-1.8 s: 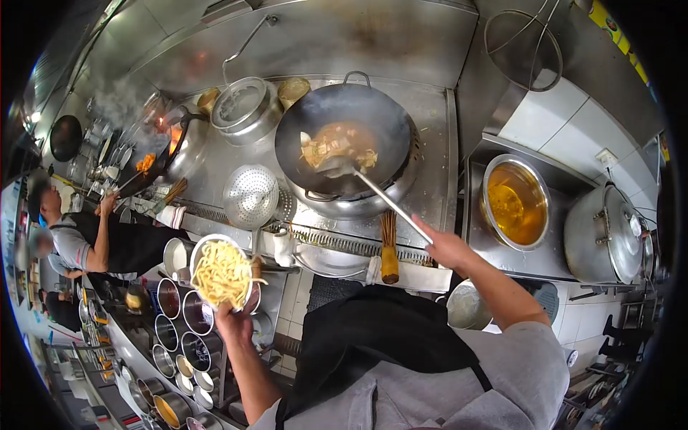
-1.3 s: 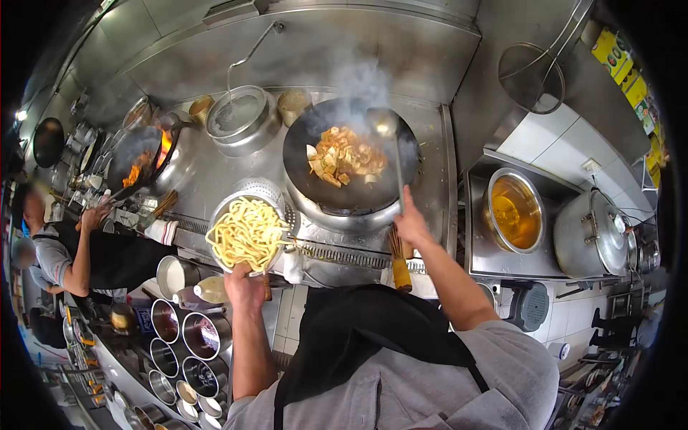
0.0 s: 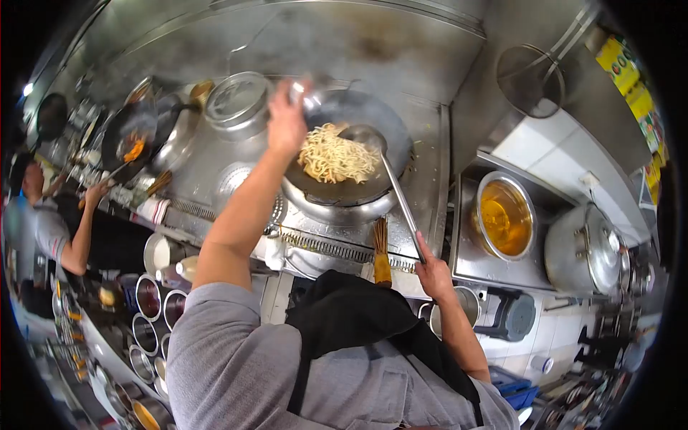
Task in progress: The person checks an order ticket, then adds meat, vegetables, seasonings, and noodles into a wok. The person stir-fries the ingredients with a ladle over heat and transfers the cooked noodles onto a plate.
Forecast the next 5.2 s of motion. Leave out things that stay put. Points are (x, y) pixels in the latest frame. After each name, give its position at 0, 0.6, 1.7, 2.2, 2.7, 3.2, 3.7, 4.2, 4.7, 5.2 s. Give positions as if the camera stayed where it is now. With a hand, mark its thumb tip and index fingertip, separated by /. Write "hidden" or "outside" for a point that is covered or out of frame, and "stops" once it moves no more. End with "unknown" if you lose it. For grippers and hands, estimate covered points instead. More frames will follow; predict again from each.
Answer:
black wok: (349, 147) (349, 147) (349, 147) (349, 147) (349, 147) (349, 147) (349, 147) (349, 147) (349, 147) (333, 151)
long steel ladle: (394, 188) (364, 171) hidden (377, 167) (412, 191) (400, 186) (387, 169) (366, 161) (376, 185) (359, 238)
steel noodle bowl: (301, 99) (176, 414) outside hidden hidden hidden hidden hidden hidden hidden
small steel bowl: hidden hidden outside outside (275, 149) (319, 131) (190, 272) outside hidden hidden
shredded meat: hidden hidden outside outside (293, 343) (333, 156) stops
left hand: (294, 116)/(307, 85) (196, 428)/(191, 429) outside outside (257, 177)/(251, 141) (293, 147)/(290, 115) (200, 294)/(186, 295) outside (218, 230)/(219, 221) (326, 221)/(314, 223)
right hand: (420, 266)/(423, 233) (371, 200)/(371, 175) (292, 220)/(293, 213) (392, 215)/(393, 185) (433, 257)/(437, 226) (429, 255)/(431, 222) (401, 219)/(403, 192) (380, 193)/(382, 175) (402, 244)/(402, 212) (401, 304)/(395, 265)

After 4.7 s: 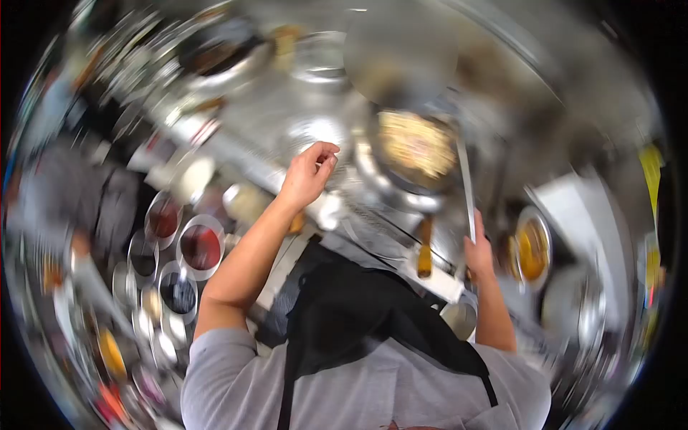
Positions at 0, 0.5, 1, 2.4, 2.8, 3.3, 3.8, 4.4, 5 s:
black wok: (415, 148) (421, 139) (413, 164) (423, 148) (426, 139) (420, 156) (431, 148) (423, 148) (431, 135)
long steel ladle: (466, 183) (447, 221) (457, 193) (450, 182) (453, 185) (464, 196) (466, 186) (446, 196) (467, 190)
thick yellow noodles: (416, 143) (416, 143) (429, 126) (433, 129) (413, 146) (418, 148) (432, 160) (435, 136) (425, 133)
white cloth: (329, 210) (329, 210) (329, 210) (384, 201) (397, 179) (377, 208) (395, 182) (377, 199) (370, 209)
left hand: (330, 164)/(333, 156) (423, 197)/(409, 194) (403, 236)/(389, 231) (397, 195)/(399, 193) (406, 171)/(407, 174) (397, 187)/(401, 188) (400, 177)/(404, 179) (385, 193)/(388, 194) (375, 183)/(380, 197)
right hand: (468, 239)/(480, 212) (464, 288)/(472, 253) (471, 259)/(472, 219) (464, 243)/(462, 209) (453, 240)/(465, 211) (475, 231)/(478, 211) (472, 225)/(474, 202) (454, 252)/(456, 222) (467, 239)/(474, 209)

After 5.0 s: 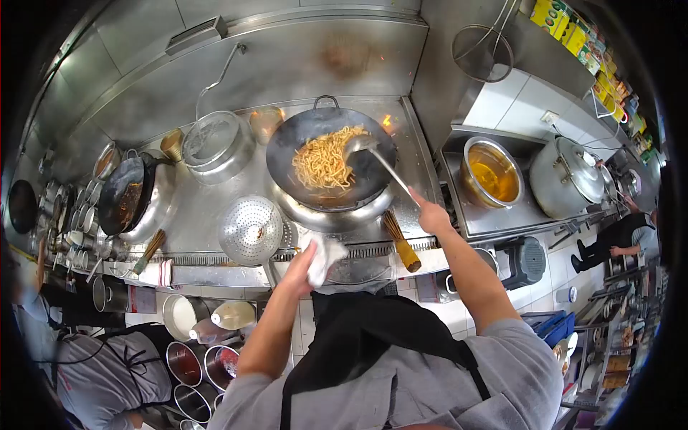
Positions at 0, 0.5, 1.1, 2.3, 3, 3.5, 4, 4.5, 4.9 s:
black wok: (331, 158) (331, 158) (331, 158) (336, 169) (337, 178) (334, 171) (333, 173) (330, 179) (332, 203)
long steel ladle: (396, 177) (374, 155) (386, 170) (412, 209) (418, 185) (394, 198) (385, 191) (394, 194) (401, 185)
thick yellow noodles: (326, 159) (323, 166) (335, 171) (339, 179) (340, 157) (337, 152) (336, 170) (336, 182) (343, 162)
white cloth: (324, 259) (270, 275) (319, 244) (332, 223) (335, 257) (333, 246) (332, 250) (332, 223) (325, 276)
left hand: (311, 238)/(325, 244) (281, 271)/(281, 263) (311, 230)/(326, 231) (334, 217)/(337, 216) (342, 248)/(340, 244) (337, 238)/(337, 236) (336, 231)/(337, 226) (335, 213)/(338, 212) (332, 259)/(332, 255)
right hand: (425, 217)/(413, 188) (379, 190)/(381, 163) (434, 211)/(410, 191) (451, 242)/(427, 214) (451, 233)/(433, 201) (436, 232)/(417, 206) (415, 219)/(408, 199) (426, 216)/(415, 197) (430, 231)/(421, 203)

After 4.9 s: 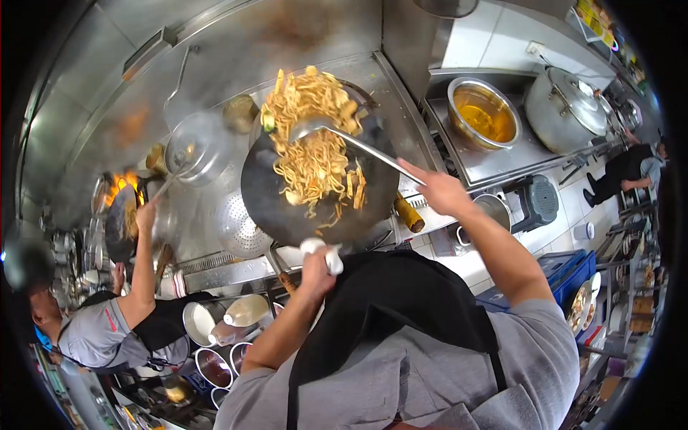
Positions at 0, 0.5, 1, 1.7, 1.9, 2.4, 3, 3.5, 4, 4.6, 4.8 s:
black wok: (318, 177) (314, 158) (309, 130) stops
long steel ladle: (367, 148) (332, 161) (350, 135) (308, 144) (309, 164) (351, 137) (330, 227) (306, 335) stops
thick yellow noodles: (312, 134) (290, 109) (292, 135) (291, 143) (301, 145) (312, 142) stops
white cloth: (324, 255) (327, 238) (316, 248) (302, 248) (297, 256) stops
left hand: (325, 237)/(325, 233) (327, 223)/(323, 218) (302, 233)/(314, 232) (307, 257)/(288, 250) (308, 272)/(282, 264) (307, 414)/(294, 418) outside outside outside outside outside
right hand: (421, 189)/(405, 161) (406, 200)/(388, 173) (400, 165)/(390, 136) (342, 158)/(337, 132) (379, 174)/(354, 155) (387, 149)/(371, 128) (329, 311)/(318, 307) (374, 330)/(365, 326) (373, 340)/(362, 333) (384, 335)/(375, 330) (385, 311)/(377, 305)

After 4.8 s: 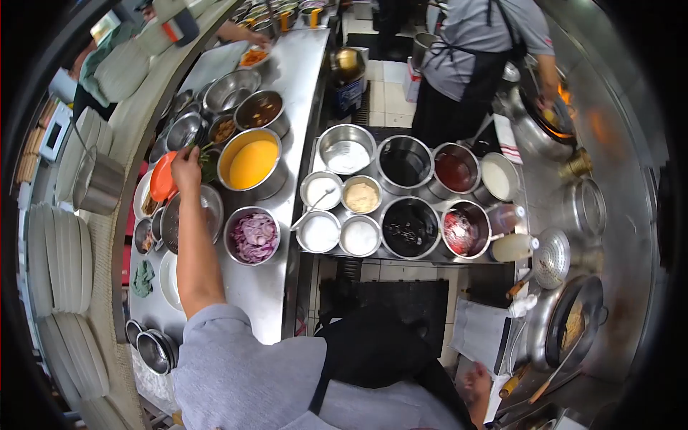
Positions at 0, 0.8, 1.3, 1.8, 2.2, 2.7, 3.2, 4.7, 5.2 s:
black wok: (575, 322) (575, 322) (578, 328) (570, 336) (585, 334) (590, 338) (598, 336) (598, 337) (592, 335)
long steel ladle: (563, 360) (599, 396) (607, 392) (607, 380) (602, 387) (602, 390) (601, 386) (603, 378) (601, 385)
thick yellow noodles: (573, 325) (573, 325) (581, 332) (584, 327) (583, 329) (585, 334) (591, 330) (585, 337) (588, 339)
white cloth: (522, 305) (522, 305) (522, 305) (522, 305) (522, 305) (522, 305) (522, 305) (562, 331) (556, 335)
handful of green vegetables: (192, 152) (603, 342) (603, 342) hidden hidden hidden hidden hidden hidden
left hand: (197, 147)/(194, 148) (610, 339)/(614, 335) (564, 360)/(565, 353) (539, 369)/(539, 361) (560, 361)/(558, 354) (563, 361)/(562, 353) (559, 352)/(569, 347) (573, 326)/(567, 333) (564, 337)/(562, 338)
right hand: (474, 372)/(476, 364) (547, 395)/(553, 391) (539, 417)/(556, 409) (545, 403)/(565, 383) (541, 406)/(560, 387) (540, 412)/(559, 393) (540, 414)/(557, 396) (546, 402)/(565, 388) (541, 408)/(559, 388)

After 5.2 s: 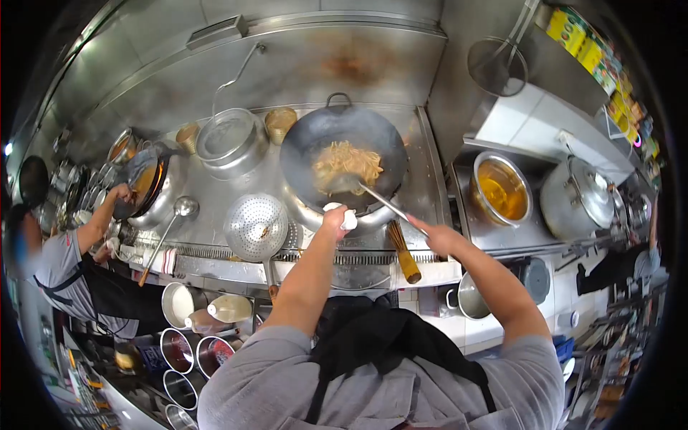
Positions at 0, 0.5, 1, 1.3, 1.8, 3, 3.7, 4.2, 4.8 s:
black wok: (342, 159) (346, 172) (342, 171) (340, 193) (341, 174) (343, 180) (335, 179) (336, 164) (343, 161)
long steel ladle: (387, 204) (408, 230) (396, 220) (408, 200) (375, 195) (394, 202) (409, 224) (409, 229) (375, 180)
thick yellow noodles: (347, 167) (338, 182) (337, 181) (339, 159) (349, 181) (340, 178) (334, 184) (340, 164) (335, 164)
white cloth: (342, 216) (336, 221) (335, 224) (328, 260) (336, 232) (337, 231) (333, 224) (334, 215) (239, 307)
left hand: (344, 206)/(345, 207) (338, 211)/(342, 211) (338, 214)/(341, 214) (333, 241)/(335, 238) (339, 222)/(343, 220) (338, 219)/(343, 218) (334, 212)/(340, 212) (337, 206)/(341, 211) (237, 300)/(249, 294)
right hand: (436, 242)/(411, 215) (449, 267)/(429, 236) (442, 254)/(424, 224) (444, 246)/(433, 213) (413, 224)/(408, 206) (425, 225)/(418, 209) (454, 254)/(440, 229) (442, 277)/(434, 245) (383, 204)/(389, 179)

